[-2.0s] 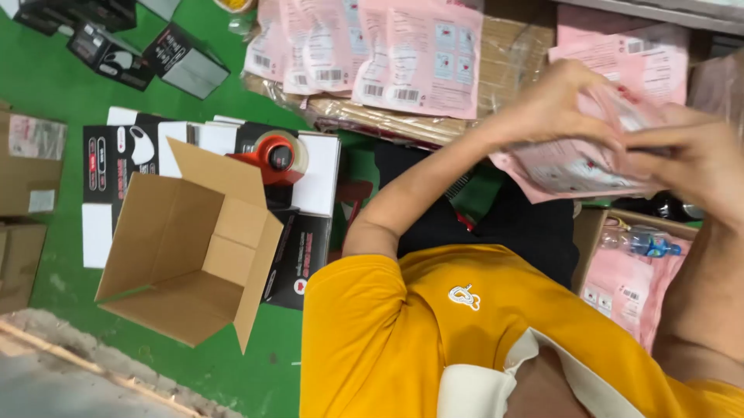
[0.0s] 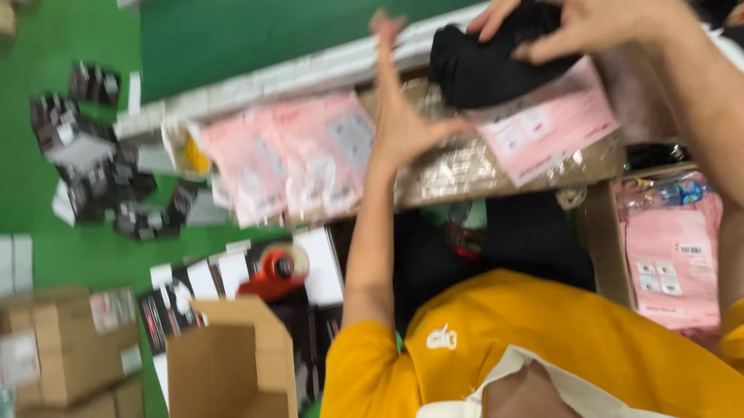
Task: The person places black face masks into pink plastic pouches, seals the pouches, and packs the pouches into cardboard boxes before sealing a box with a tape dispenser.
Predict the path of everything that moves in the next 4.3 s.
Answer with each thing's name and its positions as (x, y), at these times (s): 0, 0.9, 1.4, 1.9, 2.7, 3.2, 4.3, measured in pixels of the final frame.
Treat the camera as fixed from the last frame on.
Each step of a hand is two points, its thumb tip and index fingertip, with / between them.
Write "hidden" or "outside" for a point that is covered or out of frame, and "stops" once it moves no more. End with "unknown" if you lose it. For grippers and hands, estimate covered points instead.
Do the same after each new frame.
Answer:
bundle of black face masks: (500, 60) (447, 150) (490, 109) (437, 130) (460, 175) (699, 133) (599, 97)
pink plastic pouch: (546, 122) (546, 122) (546, 122) (546, 122) (546, 122) (528, 93) (586, 98)
left hand: (476, 130)/(380, 24) (443, 170)/(410, 115) (388, 151)/(396, 121) (439, 158)/(422, 130) (451, 186)/(468, 153) (558, 123)/(559, 108) (583, 117)/(589, 59)
right hand: (514, 67)/(485, 39) (470, 164)/(463, 99) (519, 112)/(513, 93) (461, 146)/(485, 76) (464, 172)/(453, 117) (679, 145)/(704, 105) (601, 126)/(587, 83)

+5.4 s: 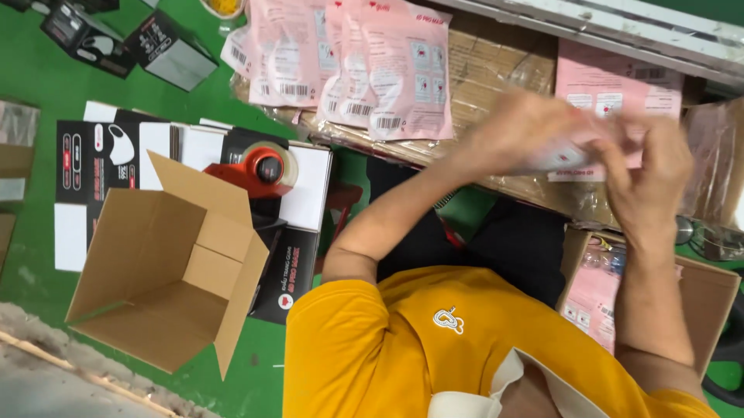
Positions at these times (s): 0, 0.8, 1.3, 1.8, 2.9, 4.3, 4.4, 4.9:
pink plastic pouch: (575, 139) (470, 77) (429, 62) stops
bundle of black face masks: hidden hidden hidden (539, 129) (540, 116) (536, 134) (536, 130) (580, 174)
left hand: (583, 118)/(588, 112) (481, 105)/(473, 73) (579, 124)/outside (531, 171)/(524, 79) (530, 130)/(520, 63) (525, 152)/(548, 90) (521, 156)/(551, 90) (568, 169)/(620, 132)

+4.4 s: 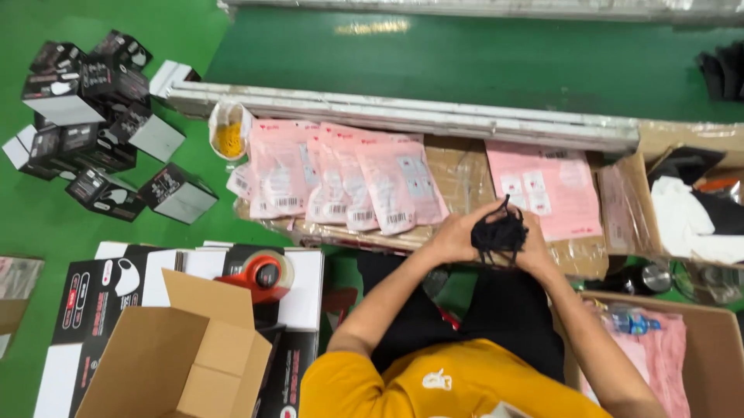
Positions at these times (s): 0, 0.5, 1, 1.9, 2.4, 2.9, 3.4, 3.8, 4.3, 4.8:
bundle of black face masks: (499, 231) (545, 263) (711, 295) (593, 218) (592, 240) (574, 229) hidden hidden hidden hidden
pink plastic pouch: (544, 189) (544, 189) (543, 199) (533, 229) (552, 221) (549, 236) (551, 239) (543, 238) (508, 237) (487, 204)
left hand: (493, 253)/(501, 201) (533, 259)/(561, 226) (557, 257)/(551, 240) (576, 224)/(572, 170) (583, 233)/(590, 190) (560, 243)/(567, 210) (558, 234)/(558, 228) (549, 237)/(550, 229) (491, 208)/(497, 207) (407, 186)/(354, 171)
right hand: (492, 239)/(501, 206) (539, 277)/(557, 239) (692, 309)/(687, 298) (589, 234)/(610, 209) (614, 258)/(613, 244) (580, 250)/(572, 221) (569, 237)/(578, 233) (556, 240)/(567, 237) (544, 227)/(559, 231) (486, 219)/(501, 193)

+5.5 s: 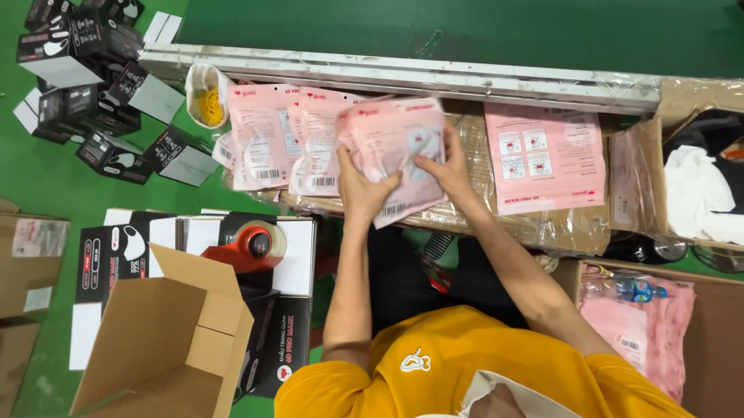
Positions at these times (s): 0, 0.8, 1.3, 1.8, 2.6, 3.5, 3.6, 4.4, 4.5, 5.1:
pink plastic pouch: (395, 157) (286, 277) (218, 352) (217, 333) stops
stack of filled pink pouches: (320, 142) (320, 142) (320, 142) (320, 142) (339, 161) (349, 147) (349, 140) (399, 127) (399, 128) (398, 166)
right hand: (417, 160)/(435, 127) (473, 212)/(467, 192) (413, 235)/(407, 209) (425, 224)/(419, 203) (364, 183)/(380, 146) (366, 179)/(379, 139) (376, 169)/(385, 136) (395, 173)/(391, 150) (397, 173)/(393, 150) (400, 191)/(400, 164)

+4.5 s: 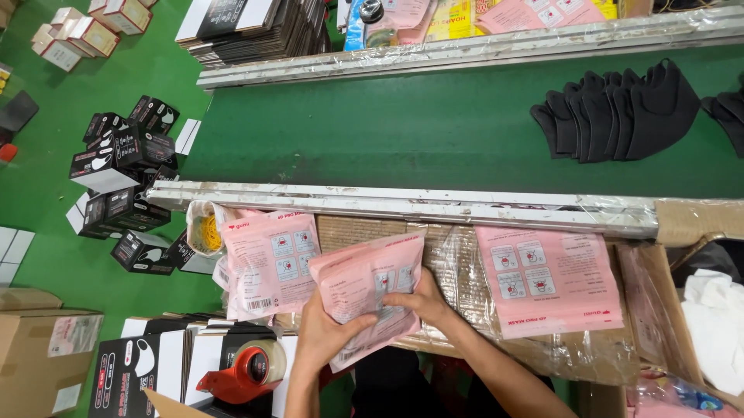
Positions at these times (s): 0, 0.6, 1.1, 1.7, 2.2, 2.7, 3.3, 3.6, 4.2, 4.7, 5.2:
stack of filled pink pouches: (370, 293) (355, 361) outside outside outside stops
stack of filled pink pouches: (271, 262) (271, 262) (271, 262) (271, 262) (271, 262) (329, 250) (298, 255) (314, 241) (296, 256) stops
bundle of black face masks: hidden hidden hidden hidden hidden hidden hidden hidden (546, 128) (429, 276) (433, 284)
left hand: (373, 315)/(351, 279) outside/(308, 333) outside outside (245, 326)/(205, 311) (329, 252)/(291, 236) (306, 263)/(280, 218) (311, 224)/(275, 183) (456, 253)/(419, 169) (431, 291)/(402, 228) (437, 307)/(402, 243)
right hand: (385, 299)/(383, 269) (378, 347)/(379, 313) outside/(326, 373) (367, 403)/(356, 375) (338, 287)/(358, 246) (336, 267)/(347, 234) (370, 287)/(384, 241) (510, 150)/(554, 89) (572, 139)/(581, 124) (450, 312)/(445, 223) (434, 292)/(444, 268)

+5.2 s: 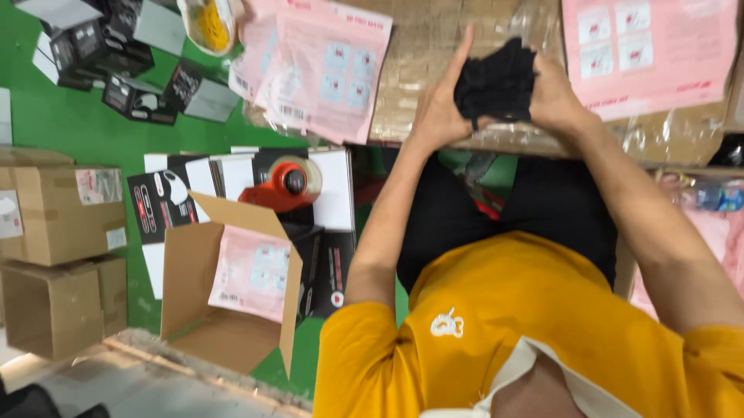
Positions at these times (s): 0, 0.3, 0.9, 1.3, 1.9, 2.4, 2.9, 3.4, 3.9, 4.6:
bundle of black face masks: (496, 84) (489, 60) (501, 69) (489, 62) (519, 110) outside outside (708, 66) hidden hidden
pink plastic pouch: (649, 52) (649, 52) (649, 52) (649, 52) (649, 52) (648, 58) (634, 44) (655, 20) (611, 101) (618, 97)
left hand: (500, 111)/(464, 24) (491, 88)/(438, 22) (408, 77)/(422, 44) (482, 89)/(472, 58) (505, 126)/(542, 68) (678, 80)/(688, 65) (676, 66)/(690, 50) (709, 43)/outside (644, 96)/(651, 51) (623, 77)/(618, 69)
right hand: (492, 98)/(508, 64) (520, 67)/(525, 37) (530, 40)/(536, 17) (519, 40)/(537, 8) (504, 117)/(539, 25) outside (713, 94)/(725, 74) (721, 89)/(727, 46) (669, 103)/(660, 81) (660, 84)/(681, 79)

